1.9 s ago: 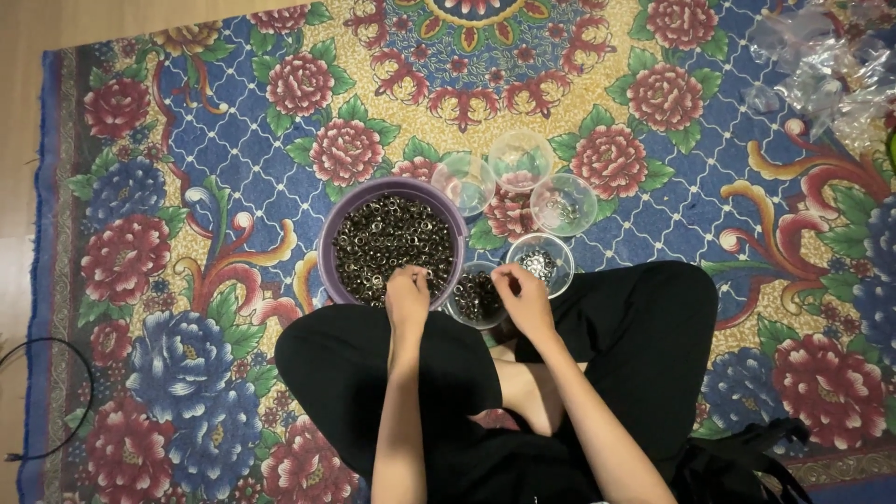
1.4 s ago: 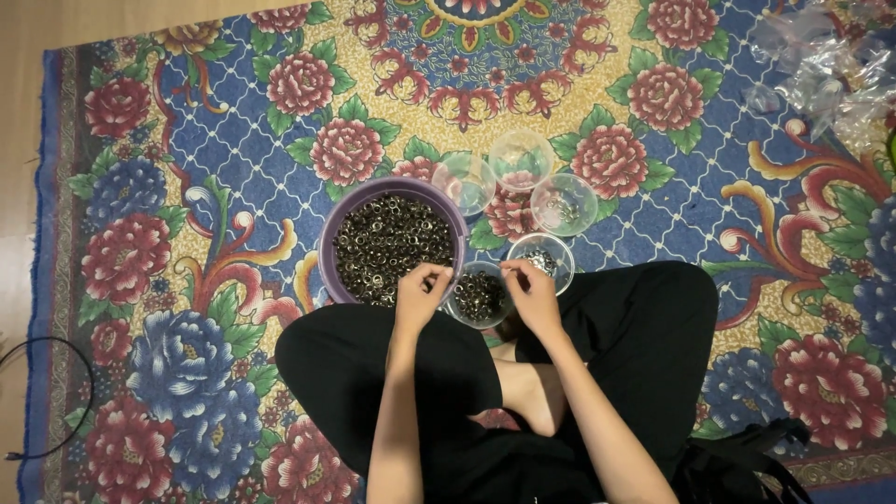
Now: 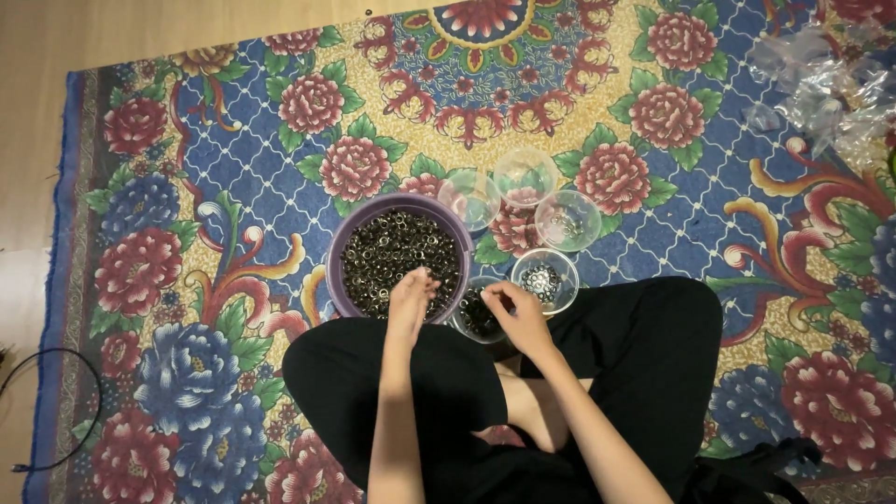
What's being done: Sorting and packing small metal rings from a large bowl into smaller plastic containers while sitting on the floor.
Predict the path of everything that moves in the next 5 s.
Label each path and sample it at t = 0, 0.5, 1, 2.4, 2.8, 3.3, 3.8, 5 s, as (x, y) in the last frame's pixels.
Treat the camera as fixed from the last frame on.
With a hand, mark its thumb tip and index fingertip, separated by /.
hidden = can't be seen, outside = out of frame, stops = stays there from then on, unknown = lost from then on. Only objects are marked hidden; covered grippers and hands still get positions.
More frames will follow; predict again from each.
small bunch of metal rings: (427, 283) (437, 288) (440, 293) (462, 298) (468, 302) hidden hidden hidden
left hand: (423, 271)/(429, 272) (434, 285)/(442, 284) (442, 281)/(439, 282) (451, 296)/(451, 273) (463, 302)/(464, 276) (469, 302)/(460, 271) (432, 291)/(425, 285) (434, 285)/(428, 285)
right hand: (481, 295)/(482, 297) (444, 292)/(441, 281) (521, 269)/(523, 265) (468, 310)/(468, 286) (477, 302)/(475, 299) (486, 298)/(482, 293) (479, 310)/(471, 301) (433, 349)/(445, 355)

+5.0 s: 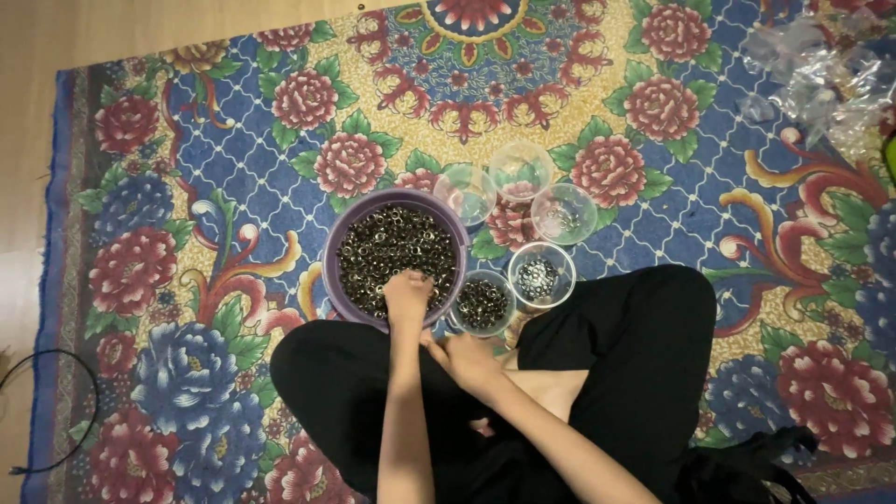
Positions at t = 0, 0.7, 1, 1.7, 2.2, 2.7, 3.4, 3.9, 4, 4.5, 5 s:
small bunch of metal rings: hidden (454, 286) (453, 287) (468, 289) (474, 290) (465, 285) (458, 285) (457, 284) (458, 286) (463, 292) (472, 291)
left hand: (428, 280)/(423, 279) (453, 288)/(458, 277) (449, 283)/(455, 275) (466, 290)/(472, 280) (470, 292)/(476, 282) (462, 287)/(468, 279) (451, 284)/(459, 278) (450, 284)/(458, 278) (450, 284)/(458, 278) (459, 289)/(468, 286) (474, 294)/(476, 287)
right hand: (428, 343)/(441, 350) (454, 299)/(456, 289) (485, 279)/(481, 277) (501, 292)/(501, 273) (478, 300)/(478, 294) (506, 284)/(506, 279) (499, 320)/(482, 312) (485, 308)/(486, 308) (485, 307)/(485, 309) (516, 290)/(520, 285) (480, 297)/(472, 291)

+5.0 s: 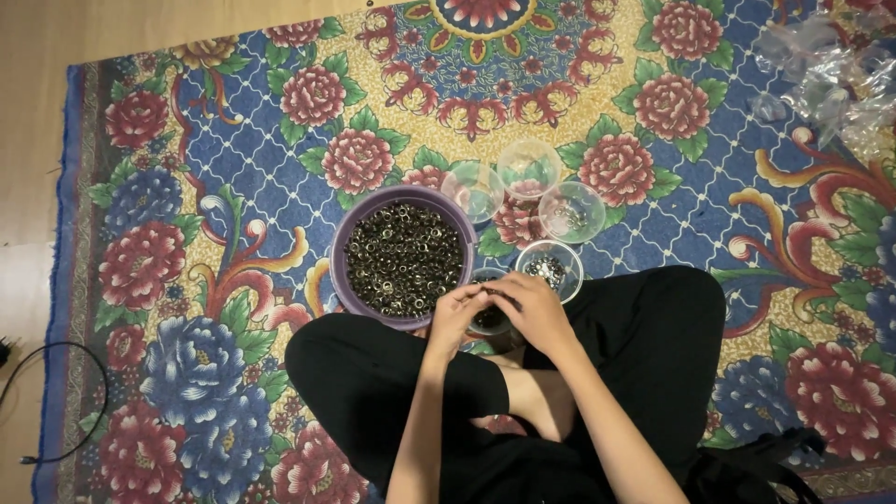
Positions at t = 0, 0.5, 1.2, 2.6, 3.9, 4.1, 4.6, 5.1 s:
small bunch of metal rings: hidden hidden hidden (459, 288) (473, 302) (469, 297) stops
left hand: (486, 293)/(487, 287) (468, 284)/(477, 272) (434, 292)/(424, 279) (454, 288)/(459, 278) (471, 297)/(479, 298) (467, 291)/(473, 294) (465, 288)/(471, 292) (473, 288)/(478, 293)
right hand: (492, 296)/(485, 290) (490, 297)/(500, 288) (509, 276)/(505, 272) (517, 275)/(517, 271) (483, 301)/(477, 290) (522, 278)/(514, 270) (563, 275)/(565, 261) (550, 275)/(546, 263)

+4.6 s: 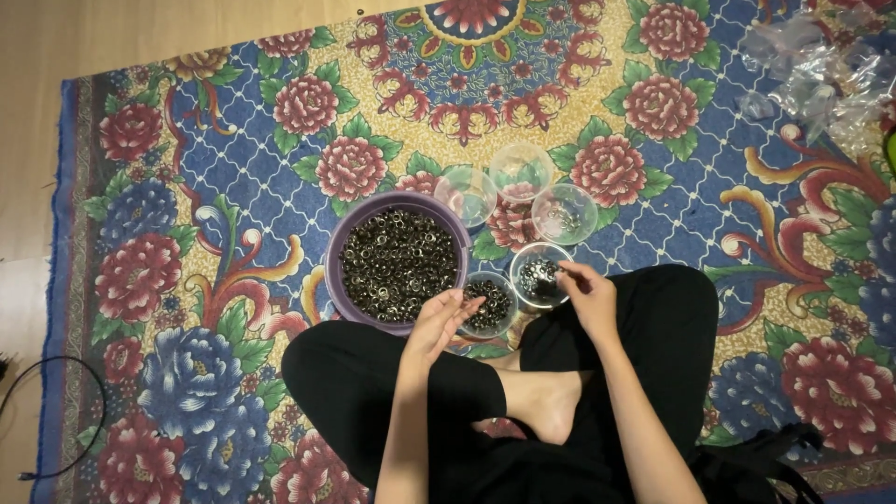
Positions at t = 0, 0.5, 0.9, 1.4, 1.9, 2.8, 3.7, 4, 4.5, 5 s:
left hand: (460, 293)/(466, 297) (469, 292)/(473, 297) (473, 297)/(476, 296) (429, 295)/(423, 289) (452, 290)/(446, 276) (467, 303)/(468, 294) (469, 306)/(474, 304) (472, 301)/(473, 295) (420, 287)/(423, 274) (425, 285)/(426, 289)
right hand: (557, 277)/(559, 263) (545, 278)/(540, 266) (488, 306)/(483, 295) (492, 301)/(488, 288) (478, 302)/(474, 283) (489, 298)/(494, 291) (473, 316)/(470, 304) (475, 311)/(476, 306) (547, 277)/(551, 271) (528, 282)/(523, 268)

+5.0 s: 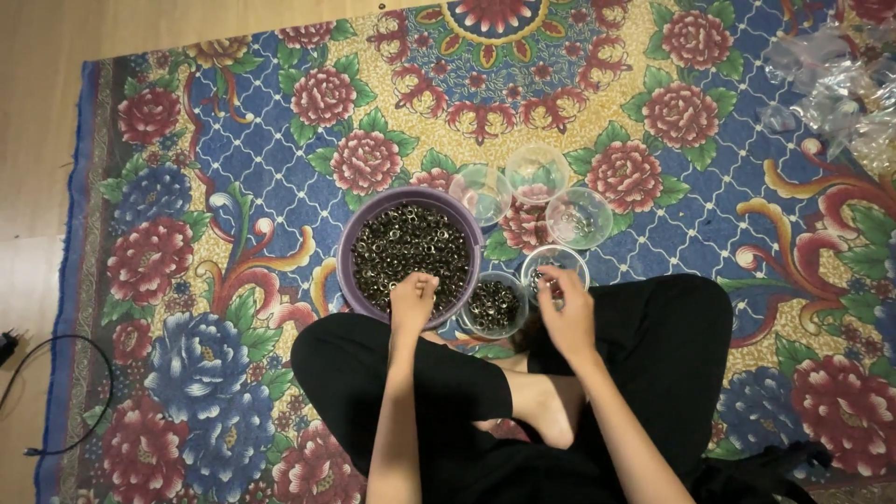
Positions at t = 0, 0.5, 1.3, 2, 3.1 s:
left hand: (435, 282)/(436, 286) (472, 306)/(476, 306) (424, 277)/(420, 265) (432, 275)/(428, 269) (487, 300)/(482, 285)
right hand: (542, 283)/(537, 269) (477, 308)/(472, 300) (513, 291)/(505, 285) (502, 295)/(494, 289) (498, 296)/(500, 288)

